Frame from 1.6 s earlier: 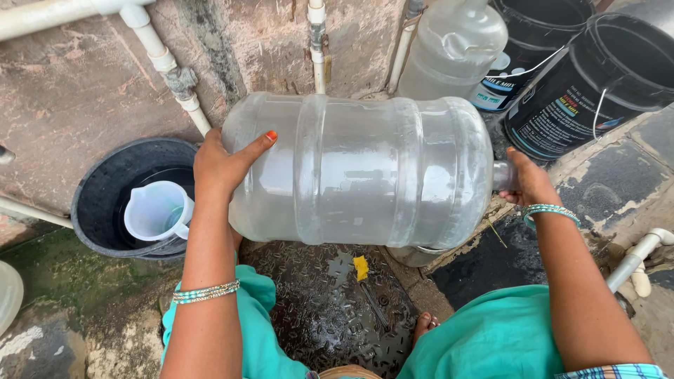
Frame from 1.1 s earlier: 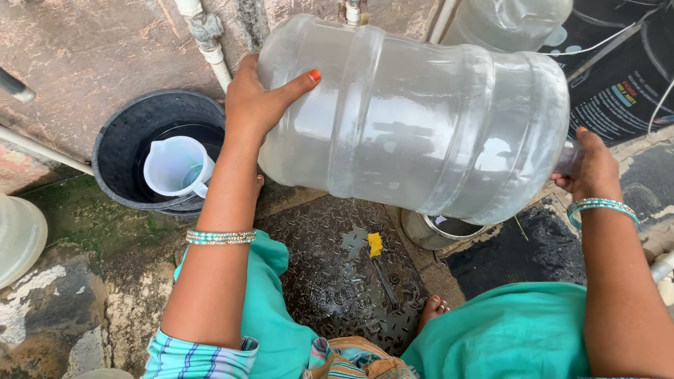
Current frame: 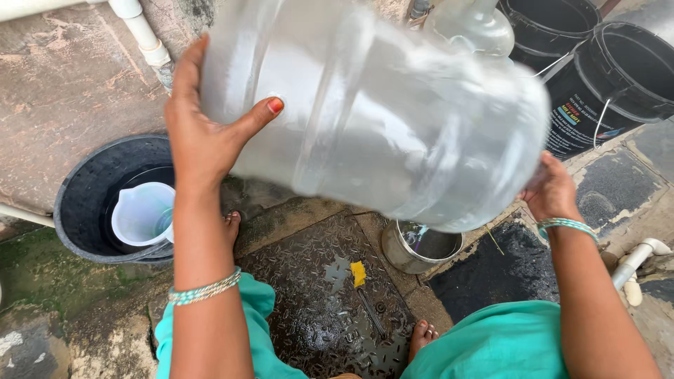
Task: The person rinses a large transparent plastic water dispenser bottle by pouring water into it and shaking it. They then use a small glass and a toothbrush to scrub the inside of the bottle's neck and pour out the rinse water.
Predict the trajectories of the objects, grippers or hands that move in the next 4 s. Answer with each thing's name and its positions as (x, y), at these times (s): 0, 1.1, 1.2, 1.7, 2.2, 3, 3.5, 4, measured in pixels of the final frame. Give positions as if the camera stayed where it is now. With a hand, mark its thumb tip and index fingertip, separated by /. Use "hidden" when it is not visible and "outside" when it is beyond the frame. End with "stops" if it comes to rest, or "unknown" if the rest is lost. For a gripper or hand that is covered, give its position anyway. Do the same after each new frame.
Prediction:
large transparent water dispenser bottle: (374, 111) (443, 76) (444, 84) (348, 163) (340, 151) (343, 153) (369, 178) (372, 188)
left hand: (280, 110)/(206, 43) (317, 119)/(226, 10) (321, 124)/(231, 12) (265, 128)/(213, 119) (244, 130)/(201, 110) (220, 147)/(197, 117) (257, 164)/(243, 161) (281, 149)/(241, 146)
right hand: (542, 149)/(521, 150) (589, 129)/(550, 124) (579, 125)/(543, 121) (499, 176)/(485, 191) (492, 177)/(476, 188) (554, 151)/(538, 166) (580, 154)/(572, 164) (559, 166)/(533, 193)

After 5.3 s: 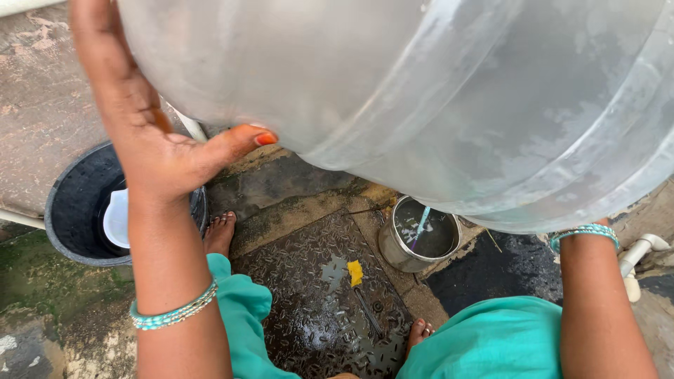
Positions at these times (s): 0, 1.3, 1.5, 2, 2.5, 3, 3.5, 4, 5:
large transparent water dispenser bottle: (421, 84) (350, 158) (389, 58) (342, 178) (427, 20) (354, 168) (355, 80) (311, 17) (529, 57)
left hand: (264, 138)/(126, 12) (249, 118)/(205, 113) (222, 81)/outside (238, 108)/(181, 113) (222, 105)/outside (264, 127)/(214, 115) (218, 58)/(151, 23) outside unknown
right hand: (602, 125)/(573, 122) (520, 158)/(500, 176) (606, 129)/(570, 119) (502, 178)/(485, 198) (627, 124)/(592, 107) (516, 173)/(501, 185) (520, 152)/(492, 158) (537, 154)/(505, 148) (394, 189)/(368, 172)

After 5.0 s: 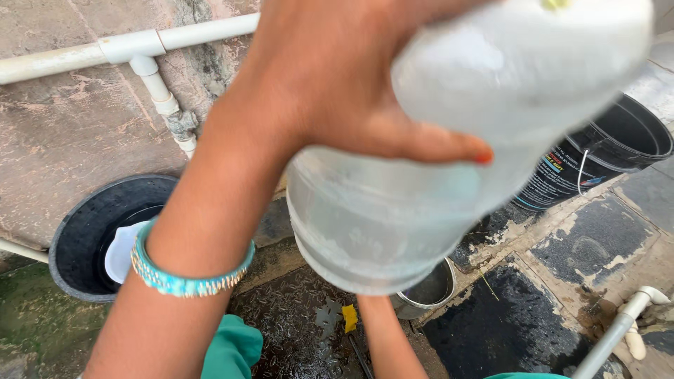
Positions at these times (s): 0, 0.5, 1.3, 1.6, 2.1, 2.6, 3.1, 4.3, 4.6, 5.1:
large transparent water dispenser bottle: (437, 147) (489, 142) (468, 186) (487, 174) (486, 134) (576, 172) (543, 171) (524, 166) (523, 179) (442, 136)
left hand: (454, 148)/(464, 0) (355, 221)/(350, 203) unknown
right hand: (376, 222)/(357, 208) (428, 227)/(412, 211) (438, 264)/(427, 252) (445, 248)/(432, 234) (433, 234)/(421, 223) (450, 235)/(436, 223) (456, 252)/(442, 241) (456, 248)/(442, 235) (464, 256)/(450, 243) (516, 247)/(506, 230)

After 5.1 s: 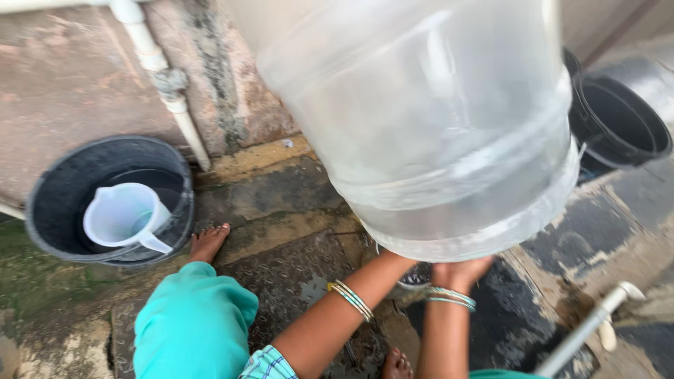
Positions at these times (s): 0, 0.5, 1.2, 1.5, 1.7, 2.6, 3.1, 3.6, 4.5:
large transparent water dispenser bottle: (432, 116) (310, 180) (296, 202) (304, 201) (301, 199) (306, 215) (313, 232) stops
white plastic mug with spout: (124, 216) (124, 216) (107, 194) (109, 200) (112, 209) (153, 128) (243, 174) (249, 168) (263, 149)
left hand: (448, 204)/(439, 202) (337, 214)/(316, 227) (130, 204)/(117, 207) (144, 213)/(122, 194) (164, 211)/(160, 209) (149, 149)/(131, 121) (278, 163)/(251, 133) (292, 148)/(268, 133) (333, 143)/(291, 105)
right hand: (491, 230)/(484, 214) (332, 122)/(339, 119) (320, 145)/(340, 144) (325, 152)/(346, 151) (325, 153)/(344, 149) (310, 171)/(331, 130) (312, 176)/(323, 131) (312, 192)/(320, 151) (311, 191)/(324, 152)

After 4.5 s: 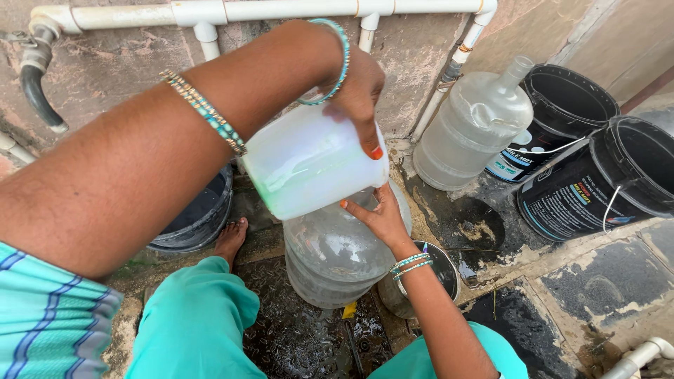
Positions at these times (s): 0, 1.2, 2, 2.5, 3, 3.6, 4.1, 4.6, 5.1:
large transparent water dispenser bottle: (339, 244) (335, 228) (337, 231) (335, 241) (334, 238) (391, 131) (344, 225) (408, 121) (365, 167)
white plastic mug with spout: (314, 160) (168, 165) (165, 204) stops
left hand: (371, 162)/(337, 127) (202, 168)/(182, 170) (297, 327)/(297, 321) outside outside (254, 190)/(217, 149) (280, 165)/(243, 178) (299, 95)/(263, 30) (285, 118)/(262, 103)
right hand: (342, 206)/(357, 172) (345, 192)/(362, 175) (338, 190)/(357, 173) (327, 202)/(351, 178) (335, 199)/(361, 177) (590, 137)/(586, 125) (481, 219)/(471, 252) (535, 195)/(518, 189) (504, 224)/(493, 224)

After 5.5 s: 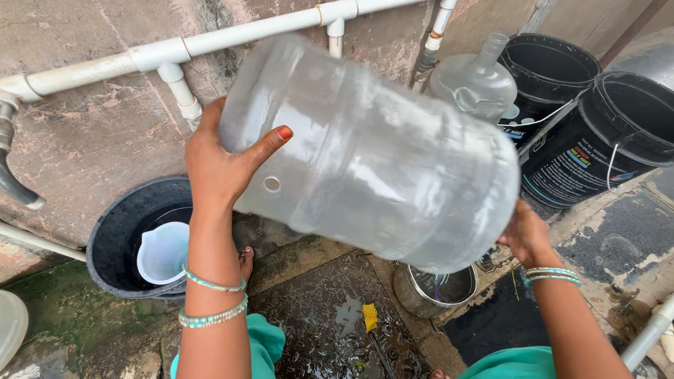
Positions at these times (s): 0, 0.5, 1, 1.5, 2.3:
large transparent water dispenser bottle: (369, 156) (401, 138) (376, 196) (440, 130) (382, 119)
left hand: (289, 139)/(238, 109) (297, 195)/(219, 76) (303, 165)/(261, 152) (288, 155)/(213, 67) (287, 133)/(232, 59)
right hand: (518, 197)/(498, 198) (562, 171)/(539, 165) (524, 215)/(508, 226) (614, 164)/(588, 157) (557, 176)/(532, 177)

